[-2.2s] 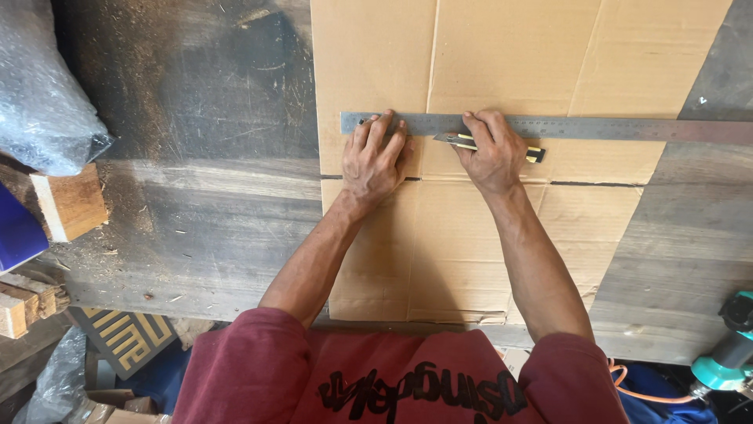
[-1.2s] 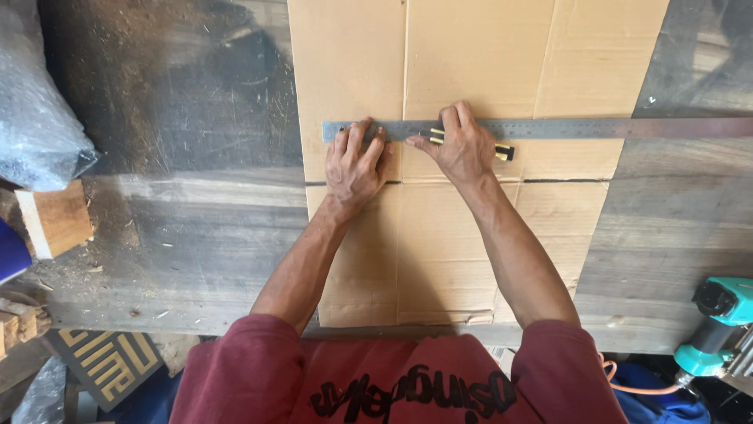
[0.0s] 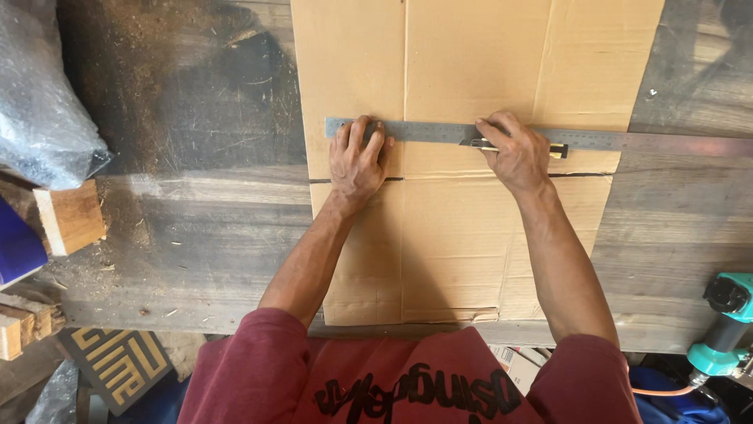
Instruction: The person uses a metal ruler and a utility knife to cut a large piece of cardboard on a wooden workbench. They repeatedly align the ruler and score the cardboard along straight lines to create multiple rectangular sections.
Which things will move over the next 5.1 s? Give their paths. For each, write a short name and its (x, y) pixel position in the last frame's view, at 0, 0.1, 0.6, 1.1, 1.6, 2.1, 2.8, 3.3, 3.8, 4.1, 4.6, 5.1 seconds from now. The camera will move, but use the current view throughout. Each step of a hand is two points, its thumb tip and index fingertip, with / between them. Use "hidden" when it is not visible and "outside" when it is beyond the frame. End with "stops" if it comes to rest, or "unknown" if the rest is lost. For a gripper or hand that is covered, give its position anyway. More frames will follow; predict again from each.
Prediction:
long metal ruler: (551, 137) (552, 137) (555, 141) (549, 126) (526, 123) (516, 123) (516, 121) (514, 119) (527, 117) (529, 117) (529, 121) (523, 120)
yellow and black utility knife: (513, 146) (513, 149) (511, 140) (512, 141) (443, 151) (421, 155) (423, 153) (423, 151) (424, 151) (431, 148) stops
left hand: (391, 137)/(383, 126) (392, 137)/(383, 126) (398, 141)/(379, 120) (397, 137)/(377, 117) (379, 137)/(371, 120) (372, 136)/(370, 121) (371, 133)/(370, 120) (371, 132)/(369, 117) (372, 134)/(374, 119) (373, 133)/(373, 119) (381, 133)/(374, 121) (382, 139)/(375, 122)
right hand: (475, 144)/(476, 124) (478, 142)/(477, 126) (474, 148)/(488, 127) (474, 143)/(482, 124) (412, 138)/(416, 120) (391, 136)/(398, 116) (390, 134)/(395, 117) (391, 133)/(395, 117) (389, 132)/(401, 114) (401, 133)/(406, 116) stops

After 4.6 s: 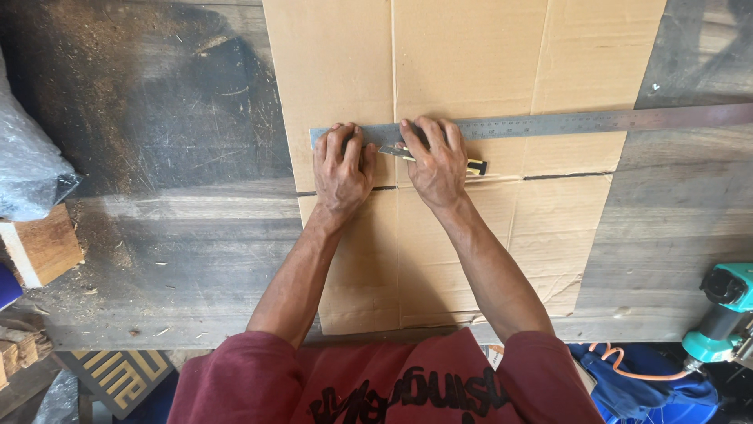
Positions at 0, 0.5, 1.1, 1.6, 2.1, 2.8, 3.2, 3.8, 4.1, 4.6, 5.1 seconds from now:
long metal ruler: (527, 125) (521, 123) (516, 124) (505, 124) (500, 125) (496, 126) (499, 126) (499, 128) (501, 128) (506, 127) (508, 128)
yellow and black utility knife: (432, 158) (429, 155) (428, 155) (410, 139) (371, 123) (372, 124) (370, 126) (375, 125) (392, 120) (404, 119) (422, 117)
left hand: (370, 141)/(361, 129) (372, 147)/(363, 130) (392, 173)/(363, 132) (390, 170)/(362, 132) (386, 183)/(354, 137) (382, 187)/(353, 140) (383, 186)/(354, 142) (388, 186)/(356, 143) (390, 189)/(360, 137) stops
right hand: (398, 139)/(402, 124) (394, 138)/(399, 123) (395, 136)/(397, 120) (393, 128)/(390, 118) (346, 127)/(333, 120) (347, 130)/(325, 124) (347, 132)/(328, 128) (350, 129)/(332, 127) (367, 129)/(346, 124) (377, 127)/(359, 125) (396, 125)/(380, 123)

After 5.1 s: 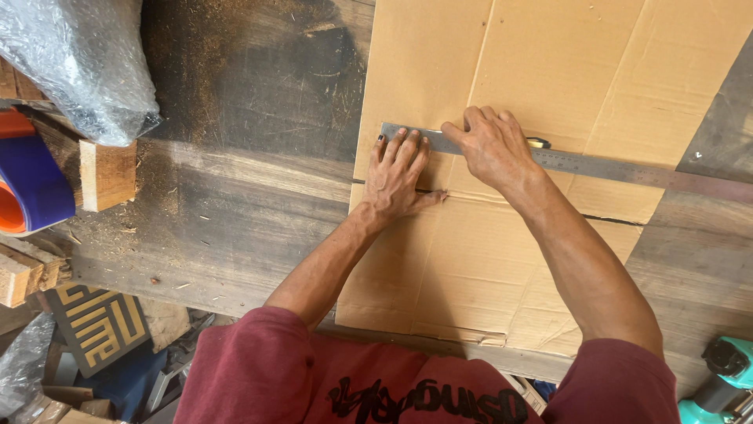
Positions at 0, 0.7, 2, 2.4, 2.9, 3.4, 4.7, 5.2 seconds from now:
long metal ruler: (569, 163) (567, 162) (579, 165) (578, 164) (590, 167) (591, 168) (563, 295) (475, 336)
yellow and black utility knife: (492, 137) (460, 111) (400, 57) (399, 58) (403, 45) (457, 62) (468, 232) (461, 278)
large flattened cardboard sheet: (525, 141) (525, 141) (525, 141) (525, 141) (525, 141) (525, 141) (525, 141) (527, 161)
left hand: (443, 196)/(427, 142) (450, 194)/(428, 141) (444, 202)/(424, 139) (443, 200)/(423, 140) (443, 203)/(423, 139) (441, 200)/(423, 143) (365, 209)/(332, 172) (390, 223)/(362, 203)
right hand: (466, 139)/(451, 135) (425, 122)/(416, 121) (380, 122)/(388, 121) (381, 124)/(388, 122) (384, 120)/(391, 113) (398, 84)/(417, 69) (416, 233)/(439, 225) (444, 286)/(458, 277)

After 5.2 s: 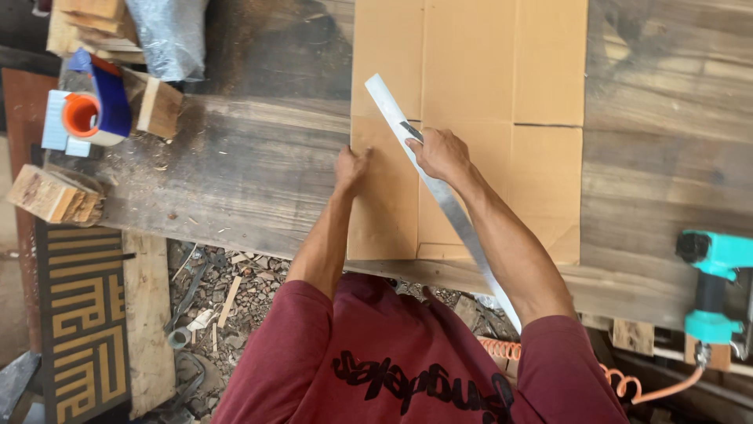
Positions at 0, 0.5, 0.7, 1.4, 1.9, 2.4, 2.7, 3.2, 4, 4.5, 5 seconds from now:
long metal ruler: (447, 203) (490, 232) (505, 230) (476, 211) (465, 187) (453, 128) (453, 125) (463, 178) (464, 180) (462, 181) (463, 190)
yellow and black utility knife: (424, 141) (502, 194) (501, 172) (477, 161) (468, 148) (466, 167) (467, 162) (466, 149) (464, 145) (464, 148) (472, 160)
large flattened cardboard sheet: (468, 94) (528, 108) (552, 126) (547, 121) stops
left hand: (371, 149)/(349, 144) (423, 147)/(420, 155) (441, 142)/(441, 152) (449, 120)/(452, 95) (460, 118)/(445, 80) (458, 113)/(447, 77) (459, 116)/(446, 77) (458, 118)/(445, 79) (460, 116)/(446, 78) (457, 121)/(448, 94) (462, 147)/(454, 108)
right hand: (410, 143)/(423, 150) (484, 162)/(487, 181) (490, 167)/(495, 185) (469, 151)/(473, 167) (455, 137)/(465, 153) (442, 154)/(463, 149) (444, 152)/(460, 144) (445, 153)/(463, 142) (449, 145)/(462, 133) (444, 149)/(460, 135) (451, 161)/(468, 150)

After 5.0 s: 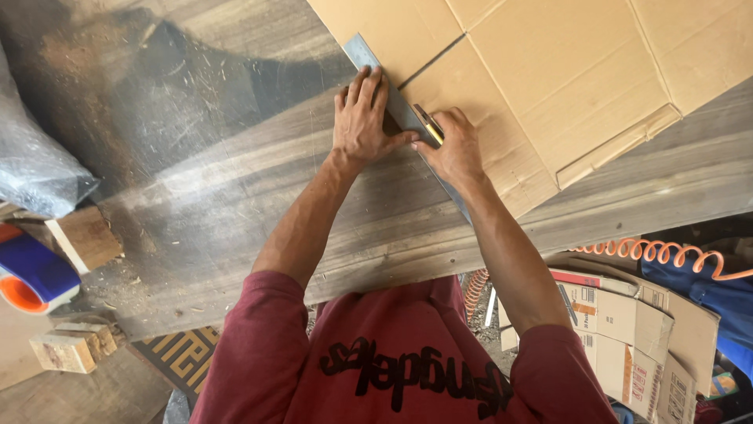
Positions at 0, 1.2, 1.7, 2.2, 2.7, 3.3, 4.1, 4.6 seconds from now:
long metal ruler: (440, 179) (483, 229) (466, 206) stops
yellow and black utility knife: (437, 133) (513, 217) (495, 241) (492, 244) stops
left hand: (417, 128)/(385, 76) (457, 190)/(425, 137) (456, 190)/(426, 141) stops
right hand: (412, 147)/(427, 122) (489, 218)/(502, 212) (471, 234)/(487, 225) (472, 234)/(487, 229) (472, 239)/(485, 230) stops

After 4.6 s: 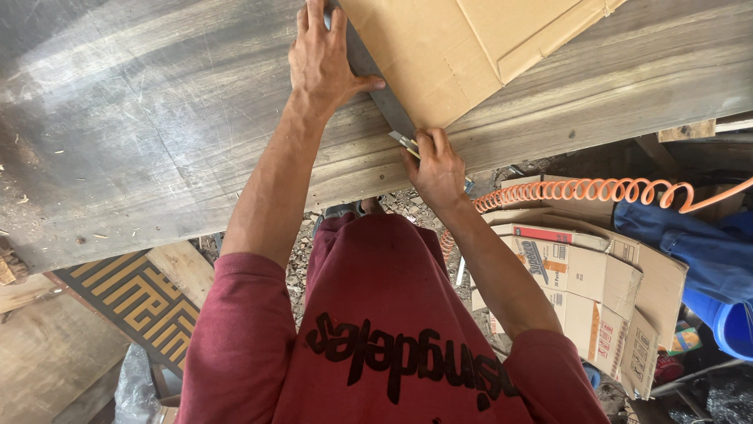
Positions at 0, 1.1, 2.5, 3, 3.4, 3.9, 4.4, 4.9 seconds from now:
long metal ruler: (392, 108) (392, 111) (355, 57) (365, 69) (358, 52) (347, 37) stops
yellow and black utility knife: (428, 158) (429, 165) (376, 60) outside outside outside outside outside
left hand: (385, 86)/(338, 19) (386, 86)/(338, 14) (334, 23)/outside (345, 34)/outside (328, 3)/outside (329, 5)/outside (330, 2)/outside (331, 3)/outside
right hand: (401, 149)/(417, 138) (405, 154)/(417, 138) (366, 57)/(375, 56) outside outside outside outside outside

